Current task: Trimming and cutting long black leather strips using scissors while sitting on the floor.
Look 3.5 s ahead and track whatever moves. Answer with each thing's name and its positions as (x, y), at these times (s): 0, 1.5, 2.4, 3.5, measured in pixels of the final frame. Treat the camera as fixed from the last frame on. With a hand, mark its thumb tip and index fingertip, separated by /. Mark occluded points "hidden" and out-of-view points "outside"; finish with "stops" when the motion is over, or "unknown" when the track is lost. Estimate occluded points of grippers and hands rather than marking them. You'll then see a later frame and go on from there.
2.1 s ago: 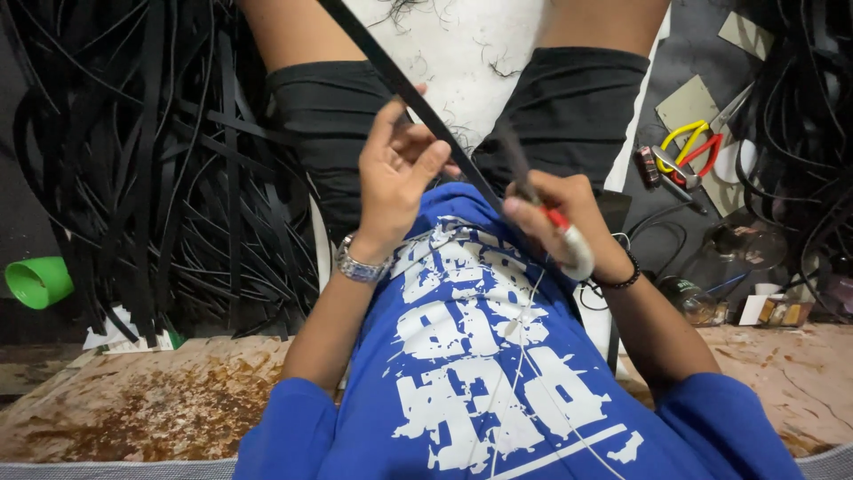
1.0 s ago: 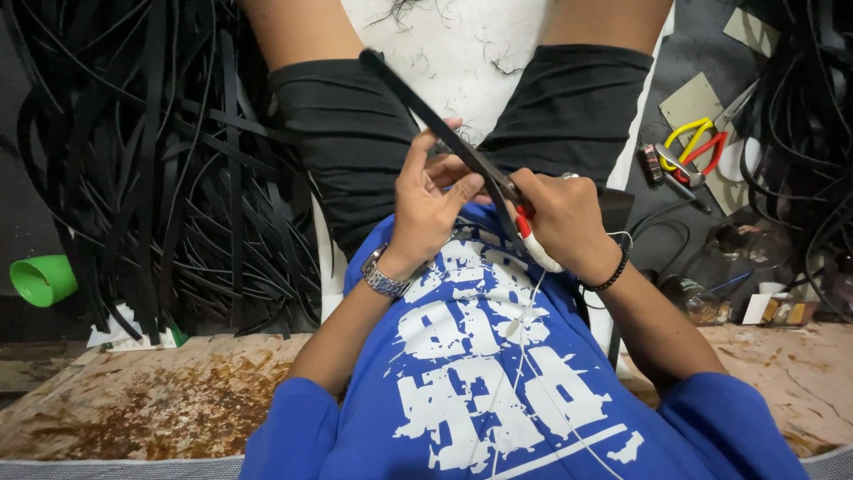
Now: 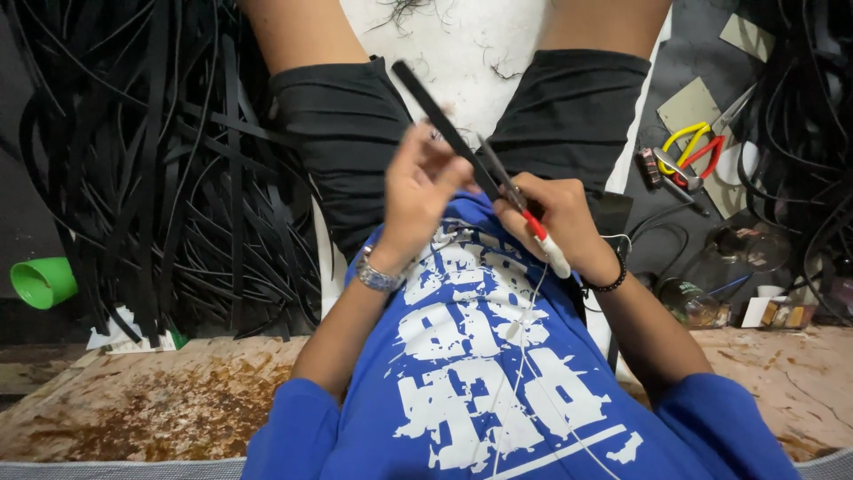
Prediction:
red and white handled scissors: (524, 213) (511, 208) (512, 215) (546, 178)
long black leather strip: (467, 155) (483, 176) (482, 192) (471, 192)
left hand: (468, 161)/(447, 111) (482, 180)/(423, 106) (457, 159)/(437, 131) (435, 156)/(418, 116)
right hand: (497, 204)/(507, 207) (501, 193)/(514, 194) (493, 202)/(508, 199) (528, 182)/(550, 156)

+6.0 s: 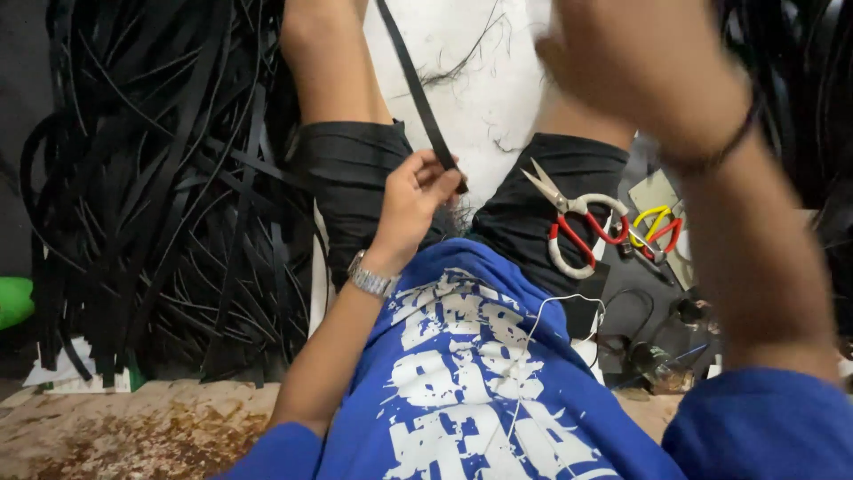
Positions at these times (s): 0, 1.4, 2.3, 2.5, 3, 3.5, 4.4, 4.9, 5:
red and white handled scissors: (576, 217) (505, 252) (514, 256) (530, 239) (527, 249) (510, 254) stops
long black leather strip: (421, 104) (434, 166) (441, 172) (454, 172) (429, 157) (436, 172) (441, 178) stops
left hand: (460, 180)/(459, 163) (470, 214)/(446, 165) (479, 226)/(459, 174) (486, 230)/(468, 178) (436, 177)/(417, 134) (455, 208)/(432, 167) (464, 219)/(444, 176) (464, 222)/(435, 170) (463, 220)/(433, 169)

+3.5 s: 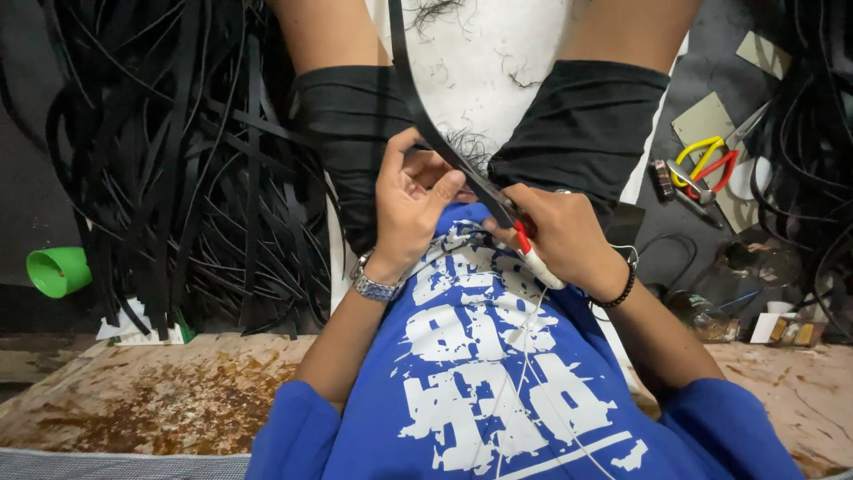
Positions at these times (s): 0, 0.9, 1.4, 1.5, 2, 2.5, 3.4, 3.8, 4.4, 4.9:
red and white handled scissors: (516, 227) (515, 228) (514, 227) (516, 228) (514, 224) (521, 226) (564, 209) (534, 230) (524, 227) (522, 225)
long black leather strip: (432, 136) (439, 142) (437, 144) (437, 143) (446, 143) (446, 143) (433, 136) (441, 143) (450, 147) (452, 151)
left hand: (456, 175)/(428, 130) (468, 186)/(443, 139) (469, 190)/(434, 133) (467, 188)/(432, 132) (480, 196)/(447, 139) (478, 195)/(442, 139) (428, 140)/(405, 92) (447, 157)/(416, 117) (467, 176)/(439, 138) (472, 180)/(445, 139)
right hand: (497, 228)/(504, 206) (499, 220)/(513, 214) (493, 224)/(515, 218) (493, 224)/(515, 220) (492, 217)/(517, 216) (499, 212)/(516, 212) (539, 210)/(539, 206) (516, 227)/(522, 214) (509, 221)/(526, 221) (506, 215)/(522, 211)

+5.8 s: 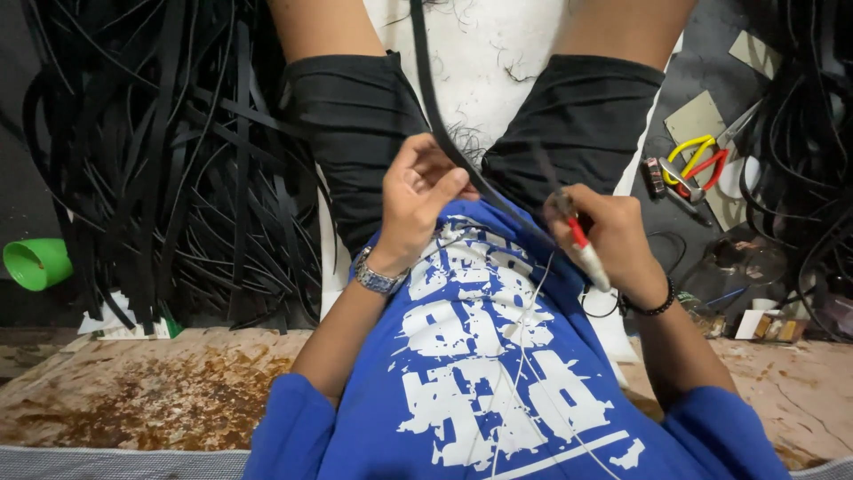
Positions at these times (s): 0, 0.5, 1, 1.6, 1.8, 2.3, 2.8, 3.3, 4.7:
red and white handled scissors: (569, 223) (534, 235) (528, 225) (521, 213) (553, 185) (566, 208) (562, 203) (532, 228) (538, 221)
long black leather strip: (450, 149) (451, 150) (452, 150) (449, 147) (440, 140) (501, 146) (452, 153) (443, 151) (452, 152)
left hand: (464, 172)/(451, 141) (468, 172)/(447, 146) (471, 175)/(452, 144) (470, 177)/(436, 129) (434, 145)/(395, 94) (510, 200)/(502, 162) (464, 167)/(455, 144) (460, 163)/(443, 148) (473, 179)/(455, 144)
right hand: (548, 217)/(550, 209) (515, 227)/(532, 218) (512, 216)/(531, 210) (510, 202)/(524, 197) (523, 178)/(530, 175) (533, 209)/(544, 209) (529, 201)/(540, 207) (508, 221)/(532, 213) (514, 213)/(524, 207)

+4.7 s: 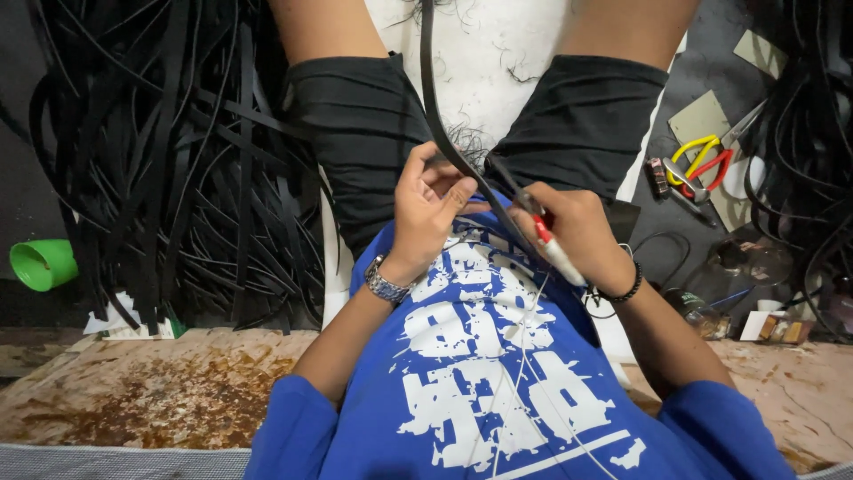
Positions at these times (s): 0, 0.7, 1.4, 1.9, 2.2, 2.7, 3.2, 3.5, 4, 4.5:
red and white handled scissors: (537, 221) (564, 229) (522, 227) (521, 224) (520, 223) (542, 226) (542, 236) (524, 226) (524, 224) (548, 210)
long black leather strip: (450, 153) (436, 143) (448, 150) (457, 150) (455, 152) (464, 151) (444, 144) (449, 148) (457, 152) (462, 153)
left hand: (472, 180)/(453, 145) (433, 146)/(414, 116) (463, 169)/(443, 139) (477, 180)/(458, 142) (476, 181)/(456, 144) (470, 170)/(457, 140) (448, 156)/(427, 130) (460, 169)/(442, 142) (478, 178)/(458, 145) (480, 182)/(461, 148)
right hand: (512, 214)/(523, 208) (538, 222)/(552, 212) (513, 221)/(521, 209) (512, 212)/(524, 203) (511, 214)/(525, 206) (513, 220)/(519, 217) (521, 227)/(534, 215) (512, 215)/(522, 204) (510, 211)/(525, 202) (518, 200)/(523, 203)

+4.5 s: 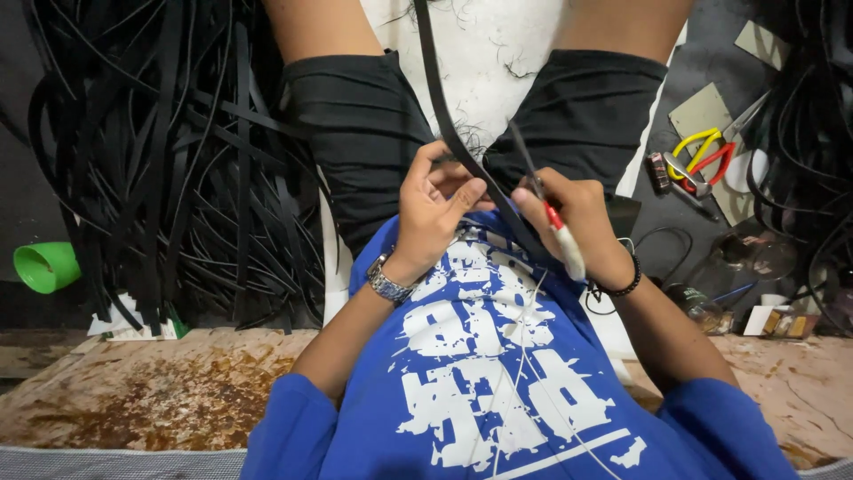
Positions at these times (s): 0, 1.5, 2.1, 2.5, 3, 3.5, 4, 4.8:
red and white handled scissors: (548, 208) (520, 220) (539, 221) (539, 230) (522, 224) stops
long black leather strip: (460, 152) (459, 151) (467, 154) (445, 141) (448, 146) (452, 150) (446, 144) (450, 150)
left hand: (478, 180)/(459, 147) (478, 181)/(458, 143) (466, 166)/(461, 139) (446, 151)/(424, 118) (464, 172)/(440, 136) (470, 179)/(446, 139) (445, 154)/(436, 126) (464, 168)/(445, 138)
right hand: (517, 199)/(522, 201) (503, 207)/(524, 203) (507, 216)/(519, 219) (518, 225)/(530, 209) (513, 213)/(523, 208) (515, 213)/(522, 204) (508, 216)/(524, 213) (504, 216)/(524, 212)

